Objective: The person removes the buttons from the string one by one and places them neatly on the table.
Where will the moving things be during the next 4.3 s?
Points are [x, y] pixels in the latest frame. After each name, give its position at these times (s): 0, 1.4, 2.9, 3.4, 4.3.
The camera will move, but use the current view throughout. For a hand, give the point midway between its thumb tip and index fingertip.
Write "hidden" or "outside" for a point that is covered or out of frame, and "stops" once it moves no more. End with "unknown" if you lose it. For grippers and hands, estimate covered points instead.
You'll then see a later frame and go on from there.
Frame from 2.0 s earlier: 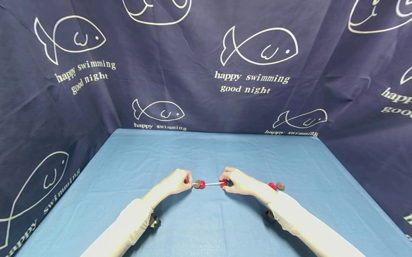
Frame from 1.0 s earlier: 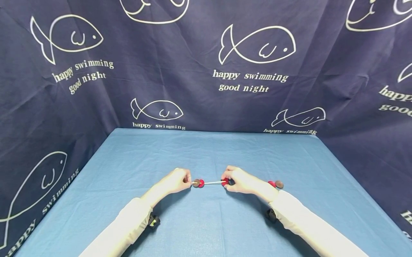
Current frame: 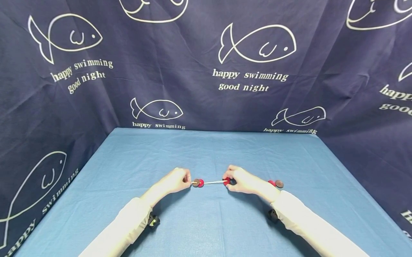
red button: [227, 181] [231, 181] [234, 181] [236, 180] [240, 180]
right hand: [230, 185] [233, 185] [237, 184] [238, 183] [242, 182]

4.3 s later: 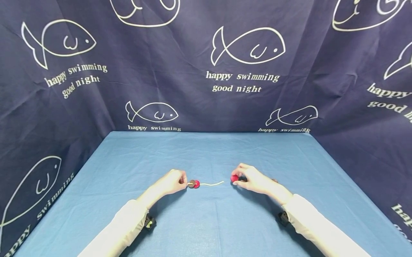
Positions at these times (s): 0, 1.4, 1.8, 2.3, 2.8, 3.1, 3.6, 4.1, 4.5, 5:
red button: [235, 179] [241, 178] [243, 178] [244, 178] [246, 178] [249, 178] [252, 178] [257, 178] [259, 179] [262, 180]
right hand: [237, 181] [244, 179] [245, 180] [248, 180] [250, 181] [251, 181] [256, 180] [261, 180] [262, 180] [265, 181]

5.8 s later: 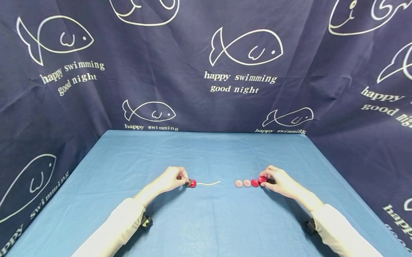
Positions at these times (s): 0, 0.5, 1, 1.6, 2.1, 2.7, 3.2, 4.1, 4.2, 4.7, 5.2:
red button: [263, 180] [265, 180] [267, 179] [270, 181] [275, 182] [279, 182] [280, 182] [278, 183] stops
right hand: [265, 182] [268, 182] [270, 180] [273, 181] [278, 184] [282, 183] [283, 184] [282, 184] [282, 184] [278, 182] [269, 180]

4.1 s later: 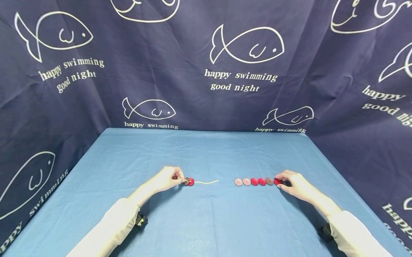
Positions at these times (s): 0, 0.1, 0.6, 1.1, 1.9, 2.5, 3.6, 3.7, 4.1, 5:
white string: [202, 182] [201, 182] [201, 182] [201, 182] [201, 182] [201, 182] [200, 182] [200, 182] [197, 182] [184, 181]
right hand: [282, 183] [281, 183] [277, 181] [269, 179] [244, 172] [228, 174] [210, 177] [209, 177] [202, 178] [194, 180]

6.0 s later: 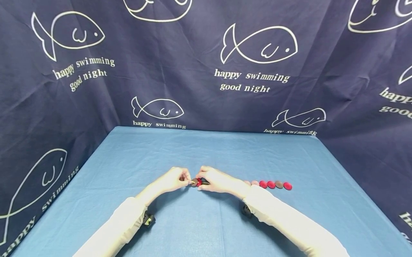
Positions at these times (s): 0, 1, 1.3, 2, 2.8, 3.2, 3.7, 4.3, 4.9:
red button: [200, 182] [200, 183] [201, 182] [200, 181] [206, 182] [208, 181] stops
white string: [193, 183] [193, 183] [193, 182] [197, 181] [200, 181] [202, 181] [204, 182] [200, 178] [203, 183]
right hand: [200, 187] [202, 188] [202, 186] [203, 184] [209, 185] [211, 185] stops

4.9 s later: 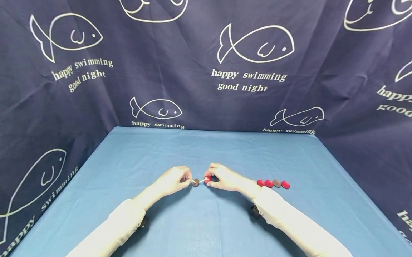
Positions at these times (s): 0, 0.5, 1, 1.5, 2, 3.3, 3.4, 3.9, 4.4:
red button: [207, 180] [209, 181] [207, 178] [208, 177] [211, 177] [221, 176] [221, 176] [224, 176] [226, 176]
left hand: [193, 181] [196, 183] [186, 173] [192, 179] [191, 179] stops
right hand: [210, 182] [212, 183] [210, 180] [211, 178] [213, 180] [223, 179] [224, 179] [227, 179] [229, 179]

